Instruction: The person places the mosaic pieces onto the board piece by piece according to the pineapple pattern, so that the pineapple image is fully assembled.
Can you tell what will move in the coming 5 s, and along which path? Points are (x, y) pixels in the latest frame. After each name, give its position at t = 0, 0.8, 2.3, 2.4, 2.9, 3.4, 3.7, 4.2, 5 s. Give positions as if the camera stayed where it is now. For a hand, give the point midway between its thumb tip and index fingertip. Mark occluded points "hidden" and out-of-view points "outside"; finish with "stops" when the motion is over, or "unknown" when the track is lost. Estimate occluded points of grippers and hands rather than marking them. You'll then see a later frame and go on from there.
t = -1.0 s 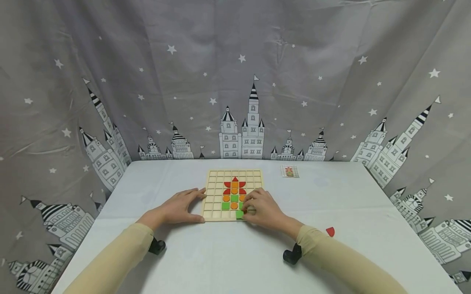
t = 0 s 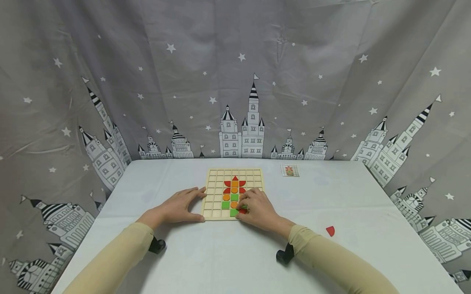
red quarter-circle mosaic piece: (330, 231) hidden (313, 232) (308, 231) (302, 229) stops
right hand: (228, 213) (258, 203) (306, 231) (301, 231) (292, 229) stops

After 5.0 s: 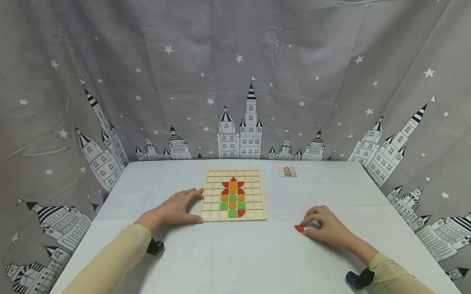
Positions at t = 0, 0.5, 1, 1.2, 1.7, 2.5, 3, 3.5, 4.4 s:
red quarter-circle mosaic piece: (300, 229) (299, 228) (300, 228) (300, 227) (298, 224) (264, 206) (237, 210) (225, 214) (224, 213)
right hand: (293, 229) (294, 229) (294, 229) (294, 229) (293, 224) (259, 207) (232, 211) (219, 213) (218, 214)

